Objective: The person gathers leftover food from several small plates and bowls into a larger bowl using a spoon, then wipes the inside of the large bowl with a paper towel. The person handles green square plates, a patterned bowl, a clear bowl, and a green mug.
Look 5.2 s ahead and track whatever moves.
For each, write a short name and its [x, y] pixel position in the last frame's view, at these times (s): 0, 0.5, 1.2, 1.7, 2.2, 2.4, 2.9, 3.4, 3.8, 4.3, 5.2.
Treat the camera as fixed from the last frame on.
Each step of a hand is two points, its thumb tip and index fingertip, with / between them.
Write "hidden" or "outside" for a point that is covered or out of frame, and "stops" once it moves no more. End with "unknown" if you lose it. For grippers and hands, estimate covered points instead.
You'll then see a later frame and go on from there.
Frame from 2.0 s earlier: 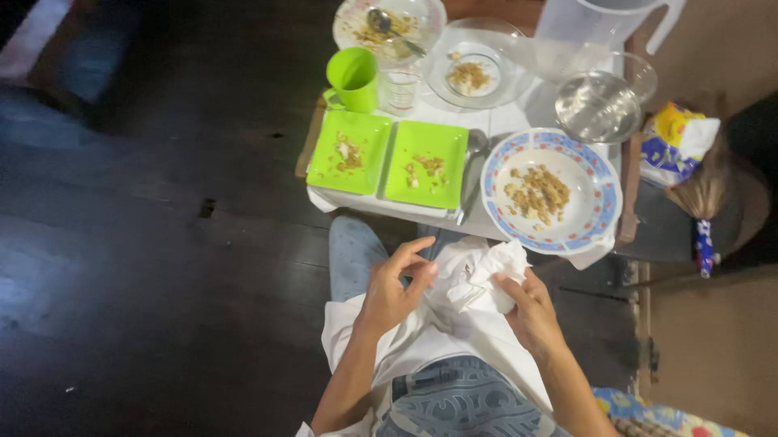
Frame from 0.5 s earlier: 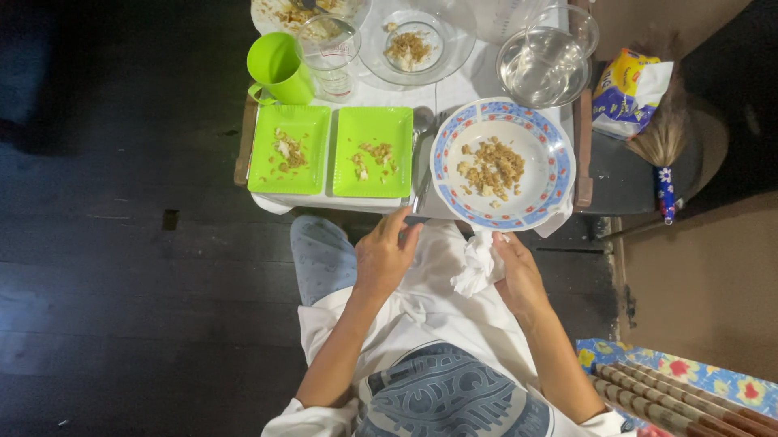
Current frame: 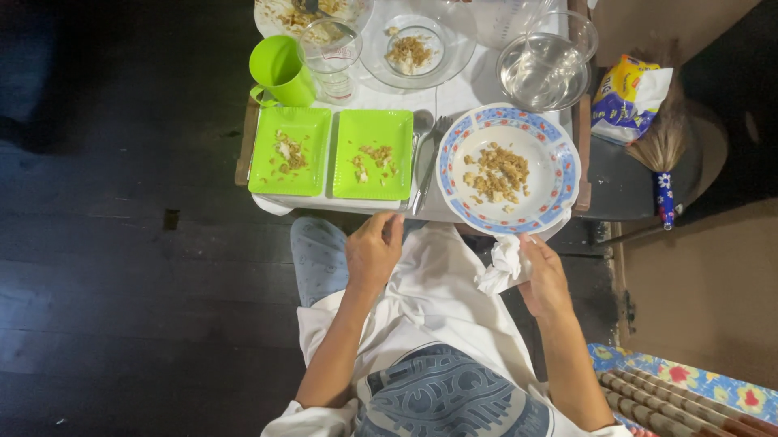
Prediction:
crumpled white paper towel: [502, 266] [487, 272] [465, 278] [453, 287] [457, 282] [463, 284] [450, 291] [445, 291] [449, 294] [449, 300] [442, 261]
metal spoon: [417, 155] [417, 155] [419, 179] [404, 165] [443, 215] [466, 235] [461, 240] [424, 228] [371, 218] [338, 210] [293, 199]
left hand: [402, 219]/[395, 216] [404, 214]/[409, 219] [411, 231]/[413, 235] [399, 227]/[400, 231] [412, 284]/[405, 287] [426, 297]/[420, 299] [434, 282]/[439, 276] [407, 275]/[417, 256] [369, 250]/[377, 250] [339, 240]/[345, 246] [299, 234]/[314, 227]
right hand: [524, 236]/[509, 230] [501, 246]/[491, 234] [477, 261]/[469, 258] [460, 265]/[454, 268] [459, 256]/[447, 244] [472, 257]/[463, 254] [442, 263]/[440, 270] [443, 273]/[432, 264] [442, 270]/[435, 274] [442, 283]/[433, 285] [428, 227]/[421, 240]

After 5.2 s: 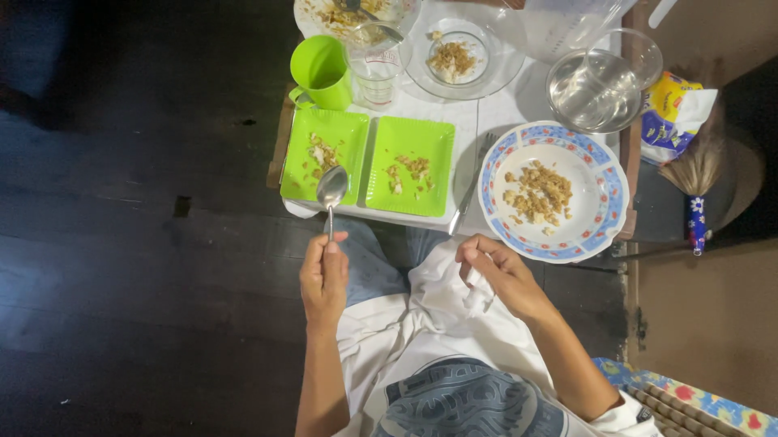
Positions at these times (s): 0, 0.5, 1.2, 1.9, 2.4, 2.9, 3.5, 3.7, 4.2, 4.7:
crumpled white paper towel: [479, 284] [477, 268] [470, 261] [503, 222] [520, 243] [537, 253] [558, 258] [563, 259] [581, 265] [553, 266]
metal spoon: [331, 211] [326, 198] [275, 181] [265, 175] [384, 58] [424, 40] [551, 70] [550, 73] [517, 116] [489, 189]
clear measuring cup: [378, 67] [378, 67] [378, 67] [378, 67] [374, 62] [434, 58] [522, 69] [523, 72] [529, 74] [529, 74]
left hand: [332, 246]/[346, 238] [326, 234]/[338, 222] [285, 212]/[296, 200] [279, 206]/[292, 200] [383, 101]/[367, 68] [418, 87]/[421, 81] [518, 99]/[517, 94] [517, 98]/[513, 97] [499, 149]/[506, 119] [479, 216]/[489, 196]
right hand: [467, 248]/[457, 259] [464, 237]/[454, 237] [449, 229]/[436, 230] [488, 186]/[475, 186] [503, 216]/[491, 213] [528, 218]/[515, 213] [551, 225]/[538, 219] [559, 223]/[542, 226] [579, 227]/[563, 222] [552, 231]/[537, 232]

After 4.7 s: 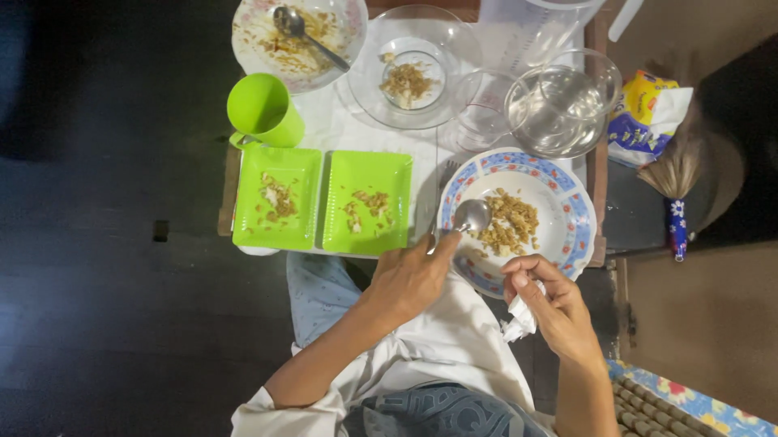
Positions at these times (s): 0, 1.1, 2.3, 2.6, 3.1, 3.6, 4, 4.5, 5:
crumpled white paper towel: [521, 314] [523, 311] [528, 316] [530, 314] [531, 315] [525, 328] [420, 384] [333, 316] [324, 297]
metal spoon: [308, 39] [308, 39] [308, 39] [308, 39] [308, 39] [300, 46] [215, 102] [147, 222] [140, 252]
green plastic mug: [264, 110] [272, 100] [425, 144] stops
white bowl with pink flowers: [299, 36] [299, 36] [299, 36] [299, 36] [301, 34] [293, 41] [212, 94] [138, 210] [133, 242]
left hand: [444, 257]/[454, 235] [281, 132]/[286, 148] [422, 179]/[412, 191] [369, 133]/[364, 121] [292, 79]/[301, 80] [292, 89]/[271, 73] [191, 156]/[188, 134] [130, 284]/[116, 261] [123, 308]/[113, 292]
right hand: [518, 277]/[505, 274] [521, 273]/[506, 270] [528, 278]/[513, 275] [530, 275]/[515, 272] [534, 276]/[516, 273] [527, 291]/[509, 287] [395, 352]/[387, 360] [309, 261]/[301, 270] [312, 238]/[294, 251]

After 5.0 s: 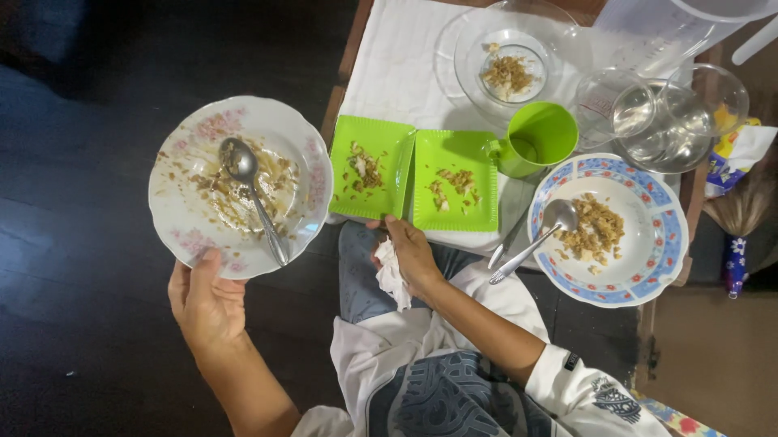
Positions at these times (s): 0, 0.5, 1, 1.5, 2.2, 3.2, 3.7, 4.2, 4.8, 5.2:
crumpled white paper towel: [391, 274] [395, 278] [503, 319] [580, 339] [566, 329] [522, 349] [484, 382] [497, 325] [627, 205] outside
metal spoon: [254, 197] [233, 210] [285, 222] [360, 204] [386, 186] stops
white bowl with pink flowers: [241, 187] [216, 204] [276, 213] [348, 195] [371, 182] [375, 177] stops
green square plate: [368, 169] [367, 174] [466, 184] [570, 190] [538, 195] [473, 226] [412, 279] [438, 223] [347, 256] [363, 253]
left hand: [210, 252]/[202, 235] [196, 267]/[184, 249] [245, 265]/[237, 245] [308, 230]/[306, 205] [327, 214]/[328, 195] [297, 224]/[300, 224] [345, 300]/[389, 273] [396, 251]/[406, 209] [300, 286]/[314, 259] [313, 282]/[326, 256]
right hand: [388, 215]/[368, 225] [394, 222]/[371, 231] [509, 256]/[482, 301] [603, 275]/[564, 284] [577, 268]/[547, 312] [519, 284]/[487, 300] [470, 313]/[455, 352] [489, 267]/[467, 286] [651, 220]/[666, 166] outside

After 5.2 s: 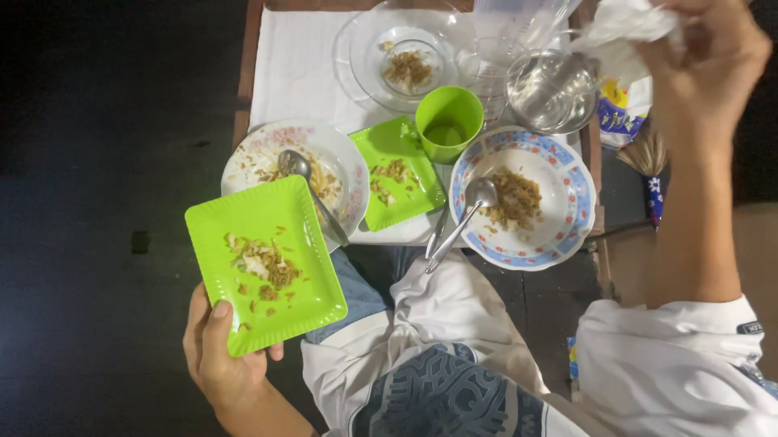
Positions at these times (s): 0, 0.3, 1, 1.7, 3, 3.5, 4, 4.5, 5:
crumpled white paper towel: [622, 27] [487, 27] [311, 93] stops
metal spoon: [312, 192] [312, 192] [312, 192] [288, 178] [274, 143] [285, 171] [274, 139] [265, 142] [254, 146]
green square plate: [266, 265] [260, 256] [212, 274] [226, 247] [248, 158] [242, 157] [235, 157] [246, 161] [245, 165]
left hand: [226, 306]/[243, 276] [221, 299]/[236, 270] [177, 315]/[192, 291] [192, 287]/[191, 257] [210, 198]/[200, 164] [207, 196]/[194, 161] [205, 203]/[185, 167] [215, 207]/[198, 174] [214, 208]/[196, 175]
right hand: [635, 36]/[658, 11] [516, 31]/[494, 9] [319, 141]/[333, 145] [318, 195]/[326, 192] [338, 153]/[321, 153] [346, 173]/[326, 173] [350, 154]/[332, 150] [338, 156]/[322, 150] [328, 159]/[313, 156]

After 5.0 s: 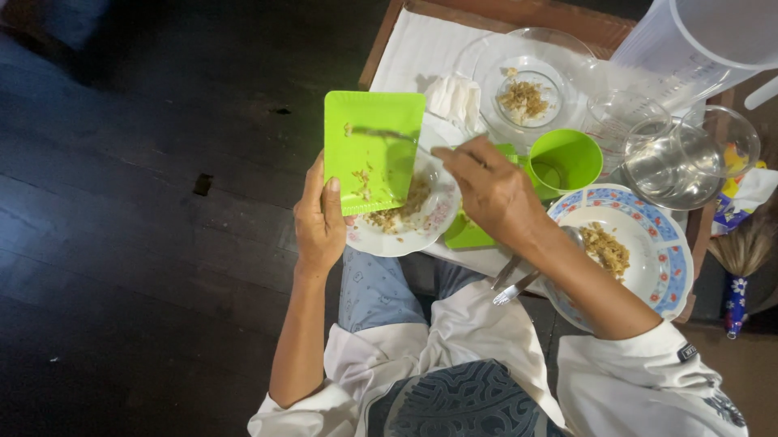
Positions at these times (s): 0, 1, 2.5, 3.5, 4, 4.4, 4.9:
metal spoon: [402, 138] [403, 182] [398, 194] [413, 176] [417, 195] [417, 198] [410, 168]
green square plate: [372, 151] [363, 149] [360, 149] [368, 152] [355, 151] [360, 152] [376, 159]
left hand: [333, 183]/[327, 147] [323, 186]/[319, 154] [323, 197]/[313, 162] [324, 200]/[319, 167] [311, 199]/[301, 166] [315, 198]/[306, 166] [333, 200]/[329, 162]
right hand: [451, 167]/[436, 160] [450, 198]/[433, 194] [446, 215]/[428, 206] [464, 201]/[442, 191] [465, 217]/[444, 206] [459, 219]/[441, 209] [458, 196]/[444, 192]

